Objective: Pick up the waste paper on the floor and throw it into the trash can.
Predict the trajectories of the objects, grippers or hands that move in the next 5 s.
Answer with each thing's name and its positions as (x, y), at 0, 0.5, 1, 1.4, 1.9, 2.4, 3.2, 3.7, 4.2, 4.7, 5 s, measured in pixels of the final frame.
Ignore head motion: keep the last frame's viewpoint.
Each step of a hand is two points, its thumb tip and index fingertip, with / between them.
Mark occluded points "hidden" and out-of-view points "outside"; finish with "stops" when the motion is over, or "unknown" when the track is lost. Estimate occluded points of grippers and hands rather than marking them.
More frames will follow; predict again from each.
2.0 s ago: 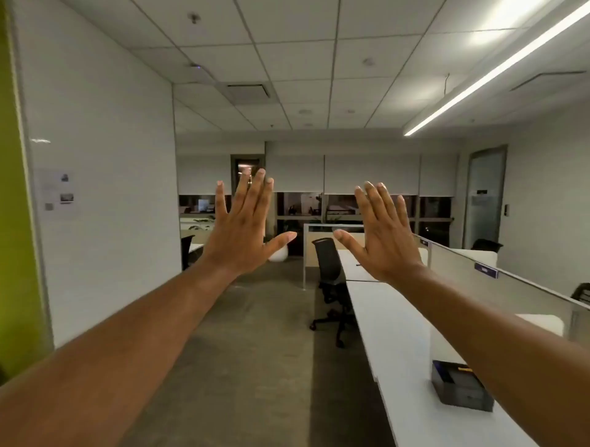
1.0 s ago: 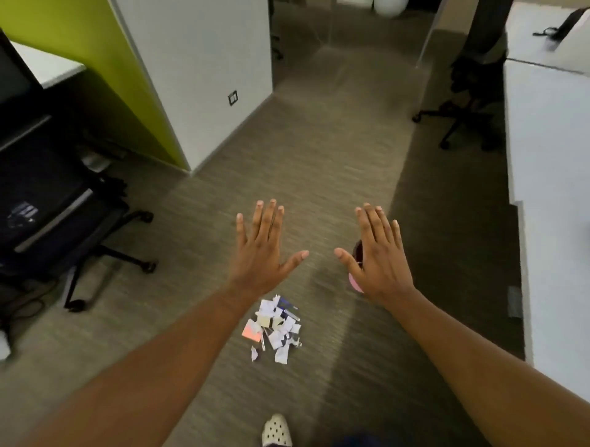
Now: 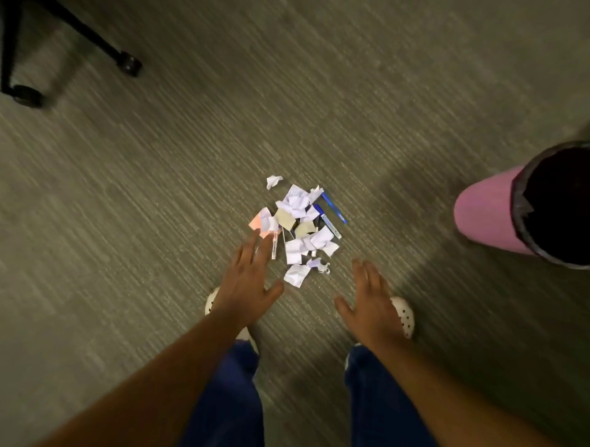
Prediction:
white and beige paper scraps: (298, 210) (298, 210) (298, 210) (298, 210) (296, 212) (323, 225) (317, 251) (342, 264) (466, 248) outside (567, 224)
small bunch of white paper scraps: (267, 221) (267, 221) (268, 219) (268, 216) (260, 229) (297, 256) (300, 266) (283, 256) (434, 236) outside (573, 195)
left hand: (284, 281)/(268, 235) (267, 265)/(258, 251) (270, 228)/(260, 217) (274, 219)/(265, 214) (258, 230)/(255, 228) (303, 270)/(290, 242) (299, 267)/(296, 257) (289, 249)/(290, 254) (454, 219)/(452, 228) outside (571, 173)/(555, 207)
right hand: (334, 294)/(356, 259) (294, 263)/(304, 239) (294, 258)/(304, 238) (290, 249)/(301, 228) (293, 224)/(284, 211) (311, 220)/(312, 210) (324, 246)/(317, 242) (336, 259)/(340, 250) (480, 236)/(471, 233) outside outside

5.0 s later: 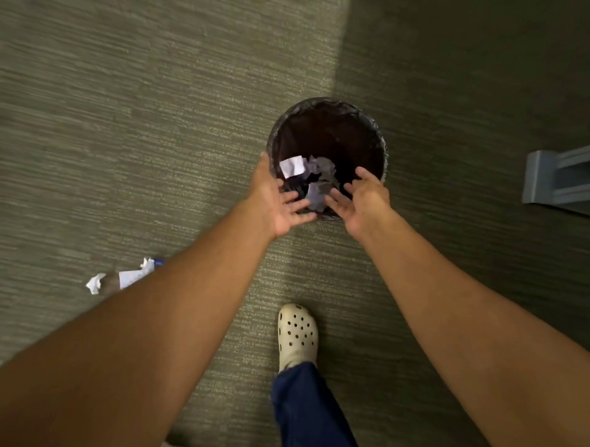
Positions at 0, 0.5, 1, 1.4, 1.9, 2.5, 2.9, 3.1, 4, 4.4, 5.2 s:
bunch of white paper scraps: (161, 365) (161, 365) (172, 356) (166, 363) (167, 345) (154, 323) (161, 335) (169, 328) (156, 319) (293, 190) hidden
bunch of white paper scraps: (191, 308) (191, 308) (191, 308) (191, 308) (191, 308) (190, 310) (187, 312) (195, 301) (224, 277) (332, 188) hidden
left hand: (270, 154)/(297, 180) (182, 334)/(184, 336) (179, 367)/(163, 353) (162, 364)/(164, 364) (180, 336)/(164, 335) (164, 332)/(158, 325) (168, 336)/(163, 339) (171, 324)/(162, 334) (158, 313)/(165, 316) (303, 180)/(313, 180) (215, 259)/(221, 267)
right hand: (355, 187)/(352, 172) (212, 306)/(206, 304) (213, 324)/(198, 302) (214, 312)/(205, 307) (189, 343)/(198, 328) (201, 317)/(186, 299) (183, 312)/(182, 302) (186, 302)/(190, 293) (220, 271)/(212, 279) (336, 170)/(318, 176) (302, 218)/(264, 253)

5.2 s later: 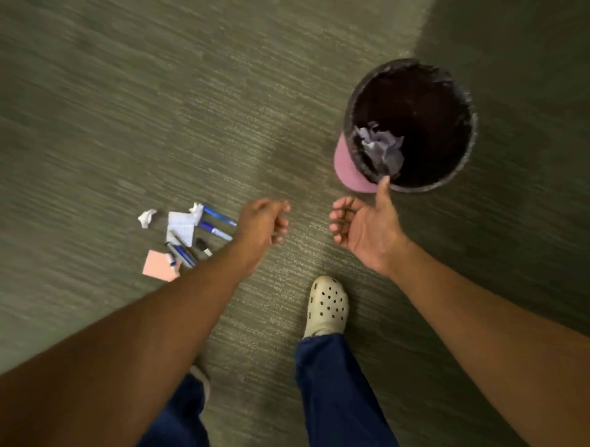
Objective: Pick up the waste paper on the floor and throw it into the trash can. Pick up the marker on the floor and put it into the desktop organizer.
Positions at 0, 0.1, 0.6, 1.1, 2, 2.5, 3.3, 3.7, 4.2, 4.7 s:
small white paper scrap: hidden (198, 277) (186, 283) (179, 286) hidden hidden hidden hidden hidden hidden
crumpled white paper: (196, 212) (196, 212) (196, 212) (196, 212) (226, 268) (285, 234) (443, 141) (420, 144) hidden hidden
crumpled white paper: (147, 218) (147, 218) (147, 218) (147, 218) (156, 209) (178, 279) (424, 131) (415, 130) hidden hidden
left hand: (282, 206)/(288, 214) (252, 250)/(251, 257) (187, 311)/(186, 306) (205, 287)/(200, 276) (154, 218)/(151, 207) (168, 251)/(173, 265) (437, 100)/(457, 124) (404, 73)/(392, 99) (240, 246)/(261, 255) (209, 286)/(218, 288)
right hand: (385, 178)/(337, 208) (318, 200)/(294, 234) (204, 287)/(196, 262) (199, 283)/(196, 273) (220, 270)/(215, 268) (223, 252)/(224, 266) (454, 128)/(451, 139) (504, 135)/(465, 147) (294, 246)/(290, 247) (217, 275)/(225, 268)

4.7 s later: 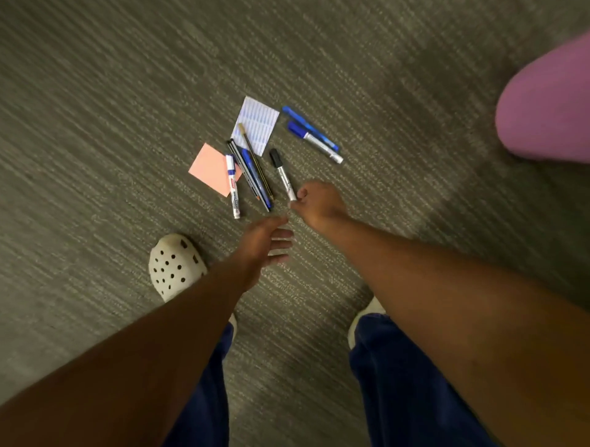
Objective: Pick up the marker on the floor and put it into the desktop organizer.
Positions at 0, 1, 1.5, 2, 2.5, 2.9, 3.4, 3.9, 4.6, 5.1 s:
black-capped marker: (283, 175) (233, 177) (234, 177) (267, 177) hidden hidden hidden hidden hidden hidden
blue-capped marker: (315, 142) (302, 131) (300, 150) (342, 188) hidden hidden hidden hidden hidden hidden
white marker with blue and white cap: (232, 186) (231, 171) (243, 191) (299, 183) hidden hidden hidden hidden hidden hidden
left hand: (283, 218)/(290, 223) (243, 184)/(225, 185) (249, 186)/(248, 194) (314, 187)/(315, 199) unknown
right hand: (290, 205)/(299, 199) (317, 159)/(314, 137) (321, 157)/(314, 145) (316, 212)/(369, 129) unknown

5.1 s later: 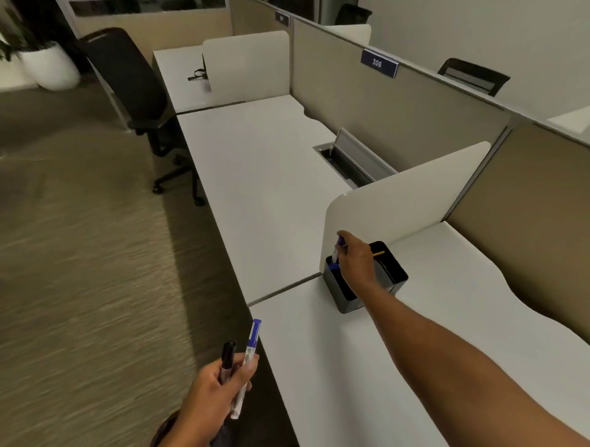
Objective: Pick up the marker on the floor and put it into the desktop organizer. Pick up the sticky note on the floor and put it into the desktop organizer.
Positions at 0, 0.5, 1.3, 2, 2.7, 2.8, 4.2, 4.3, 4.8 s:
black-capped marker: (227, 361) (239, 358) (268, 349) (254, 363) (320, 305) (343, 266) hidden hidden hidden
white marker with blue and white cap: (246, 366) (255, 365) (348, 265) (335, 261) (335, 261) (335, 261) (335, 261) (335, 261) hidden
left hand: (254, 357)/(257, 358) (263, 353)/(267, 357) (281, 351)/(282, 356) (261, 366)/(268, 366) (298, 351)/(290, 322) (292, 353)/(289, 325) (199, 359)/(196, 333) (170, 378)/(166, 349) outside
right hand: (343, 245)/(339, 235) (348, 258)/(346, 250) (358, 258)/(363, 250) (360, 242)/(363, 238) (331, 284)/(334, 275) (354, 251)/(355, 246) (208, 344)/(202, 330) (178, 366)/(166, 354) outside

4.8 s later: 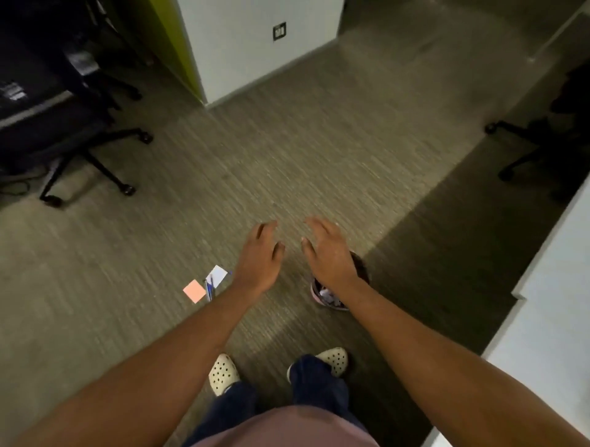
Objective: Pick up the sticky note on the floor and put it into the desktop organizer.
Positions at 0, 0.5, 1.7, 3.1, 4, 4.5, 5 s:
orange sticky note: (195, 291) hidden (194, 287) (196, 299) (224, 218) (355, 211) (586, 337)
orange sticky note with printed back: (217, 276) (217, 276) (217, 276) (208, 265) (247, 219) (383, 236) outside
left hand: (281, 244)/(276, 225) (175, 269)/(167, 250) (198, 303)/(197, 300) (194, 299)/(185, 296) (240, 227)/(231, 204) (356, 238)/(363, 232) (589, 364)/(582, 342)
right hand: (306, 239)/(308, 220) (211, 258)/(207, 241) (232, 302)/(229, 296) (216, 266)/(215, 266) (241, 225)/(256, 211) (372, 241)/(380, 244) outside

